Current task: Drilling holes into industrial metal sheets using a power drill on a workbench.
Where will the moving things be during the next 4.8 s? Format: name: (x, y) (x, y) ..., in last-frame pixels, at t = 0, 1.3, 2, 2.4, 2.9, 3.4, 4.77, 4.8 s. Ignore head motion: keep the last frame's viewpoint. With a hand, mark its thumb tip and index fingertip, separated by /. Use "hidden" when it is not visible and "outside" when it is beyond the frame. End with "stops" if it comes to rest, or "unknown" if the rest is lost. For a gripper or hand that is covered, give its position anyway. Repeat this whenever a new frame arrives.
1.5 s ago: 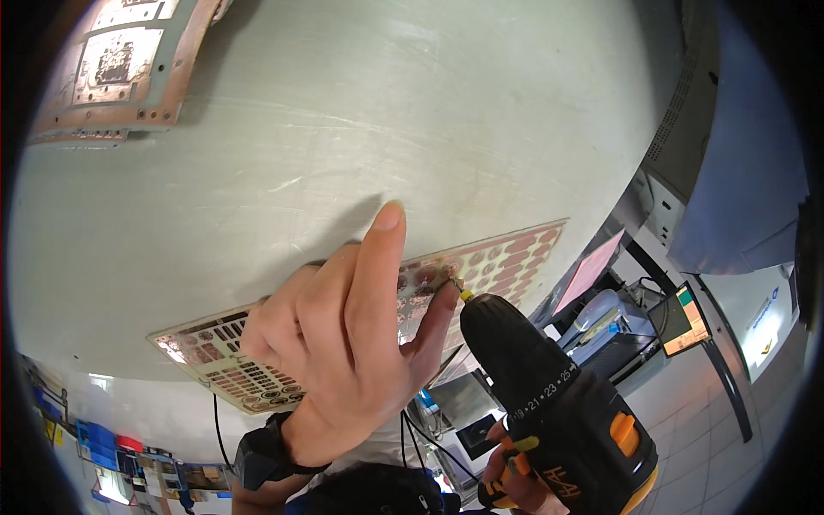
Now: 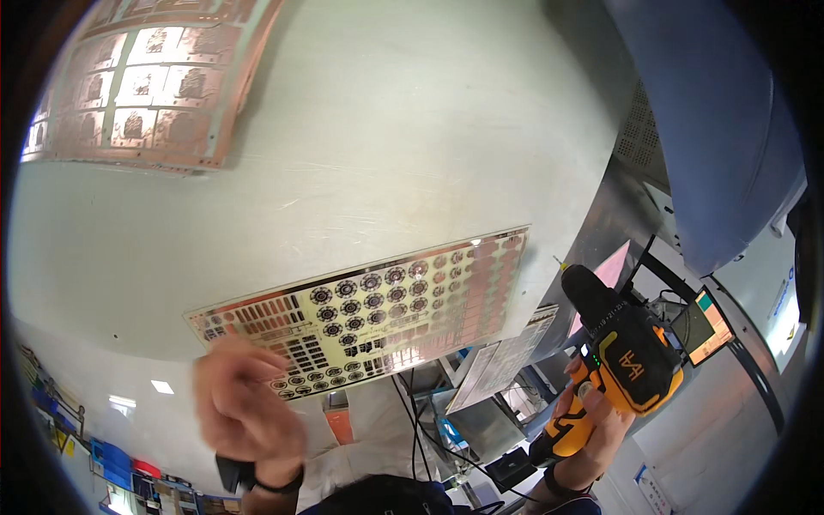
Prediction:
orange and black cordless drill: (618, 367) (538, 326) hidden hidden hidden hidden hidden hidden
yellow-green circuit panel with round copper patterns: (367, 315) outside hidden hidden hidden hidden hidden hidden
right hand: (586, 397)/(592, 358) (545, 374)/(586, 291) unknown

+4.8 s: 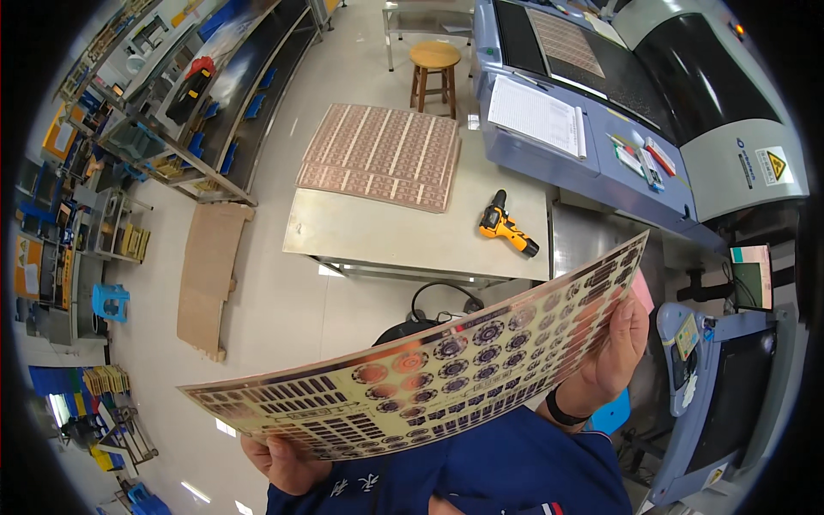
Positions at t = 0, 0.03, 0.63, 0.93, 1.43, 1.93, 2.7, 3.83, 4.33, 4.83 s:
yellow-green circuit panel with round copper patterns: (438, 376) (438, 376) (433, 366) (433, 355) (430, 345) (432, 349) (433, 359) (430, 349) (425, 345) (435, 359)
left hand: (266, 448)/(263, 404) (266, 447)/(262, 404) (258, 429)/(258, 394) (250, 416)/(253, 389) (253, 414)/(258, 380) (261, 414)/(268, 376) (253, 405)/(253, 385) (240, 389)/(248, 376) (234, 394)/(244, 378) (239, 391)/(242, 371)
right hand: (630, 303)/(596, 300) (629, 304)/(596, 302) (625, 308)/(589, 308) (628, 300)/(589, 305) (624, 285)/(588, 296) (623, 292)/(589, 295) (621, 319)/(580, 316) (615, 322)/(567, 307) (612, 313)/(574, 322) (621, 338)/(586, 332)

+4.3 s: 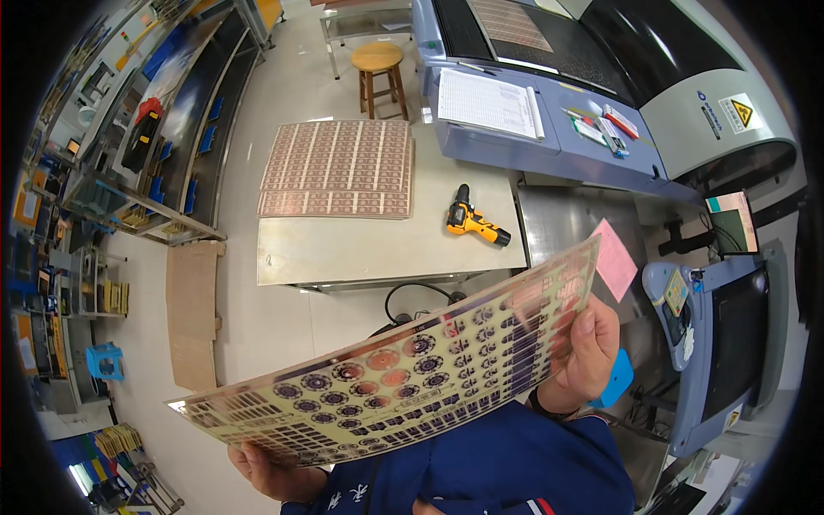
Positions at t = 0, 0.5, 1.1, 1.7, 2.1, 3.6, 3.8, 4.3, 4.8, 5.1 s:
yellow-green circuit panel with round copper patterns: (406, 373) (418, 385) (418, 380) (411, 375) (404, 363) (554, 326) (535, 327) (538, 321) (577, 300) (568, 305)
stack of copper circuit panels: hidden hidden hidden hidden hidden (534, 326) (534, 326) (539, 319) (579, 297) (568, 303)
left hand: (239, 445)/(244, 428) (243, 441)/(241, 421) (239, 431)/(249, 413) (238, 436)/(248, 419) (239, 432)/(245, 417) (554, 288)/(547, 272) (527, 292)/(523, 269) (536, 290)/(524, 271) (554, 255)/(546, 256) (548, 266)/(539, 258)
right hand: (590, 312)/(553, 324) (603, 337)/(566, 333) (598, 343)/(556, 337) (590, 325)/(552, 326) (576, 296)/(534, 306) (566, 362)/(556, 363) (547, 364)/(536, 371) (564, 352)/(550, 354) (608, 330)/(600, 332) (595, 342)/(588, 340)

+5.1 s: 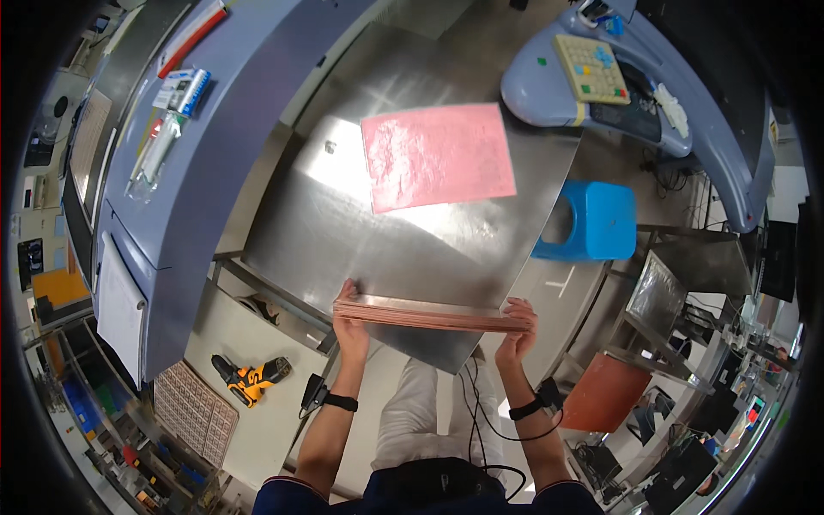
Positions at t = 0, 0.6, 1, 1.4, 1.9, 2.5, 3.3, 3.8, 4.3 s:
yellow-green circuit panel with round copper patterns: (431, 319) (438, 336) (444, 318) (438, 307) (439, 320) (445, 331) (470, 311) (463, 317) (496, 343)
stack of copper circuit panels: (431, 314) (437, 327) (443, 322) (433, 302) (431, 315) (429, 326) (455, 307) (454, 313) (487, 337)
pink sheet in plastic sleeve: (438, 156) (438, 156) (438, 156) (438, 156) (502, 190) (433, 278) (444, 267) (447, 274) (480, 295)
left hand: (353, 315)/(348, 289) (342, 331)/(343, 305) (356, 305)/(366, 319) (350, 279)/(358, 293) (342, 295)/(351, 309) (330, 293)/(341, 305) (363, 246)/(342, 258) (386, 276)/(364, 276) (402, 332)/(389, 320)
right hand: (517, 333)/(513, 313) (539, 351)/(517, 335) (544, 312)/(521, 324) (510, 201)/(532, 191) (520, 250)/(529, 254) (484, 356)/(481, 348) (492, 329)/(496, 325) (497, 328)/(490, 326) (506, 354)/(503, 343)

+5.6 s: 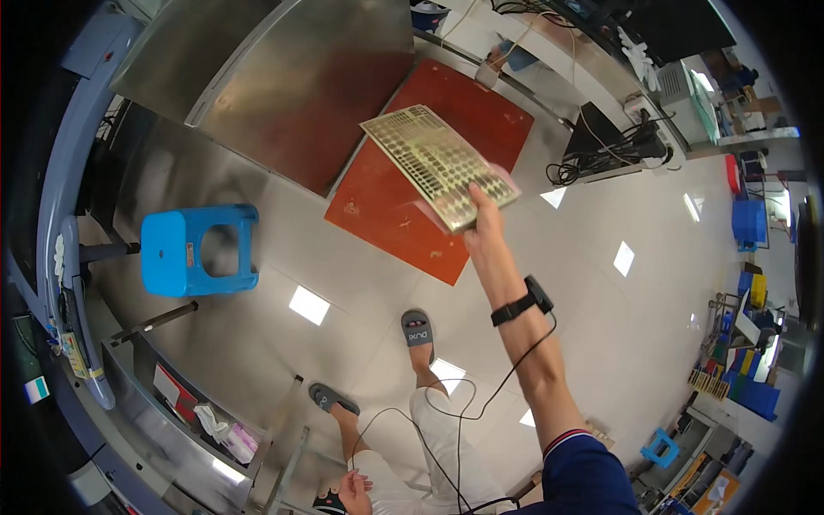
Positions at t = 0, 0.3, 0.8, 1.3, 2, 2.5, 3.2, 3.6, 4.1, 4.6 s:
yellow-green circuit panel with round copper patterns: (438, 165) (442, 203) (447, 220) (383, 279) hidden hidden hidden hidden hidden hidden
stack of copper circuit panels: (438, 169) (442, 205) (448, 222) (385, 279) hidden hidden hidden hidden hidden hidden
pink sheet in plastic sleeve: (496, 176) (485, 201) (472, 197) hidden hidden hidden hidden hidden hidden hidden
left hand: (359, 475)/(358, 471) (364, 472)/(364, 466) (369, 478)/(366, 478) (347, 490)/(347, 488) (316, 455)/(319, 451) (356, 394)/(361, 400) (323, 409)/(342, 410) (303, 414)/(328, 413) (360, 492)/(367, 483) (497, 464)/(499, 454)
right hand: (475, 186)/(474, 183) (478, 236)/(476, 228) (490, 251)/(502, 255) (362, 363)/(362, 354) (297, 423)/(288, 412) (275, 392)/(271, 380) (261, 374)/(261, 364) (252, 367)/(252, 357) (186, 408)/(187, 395) outside

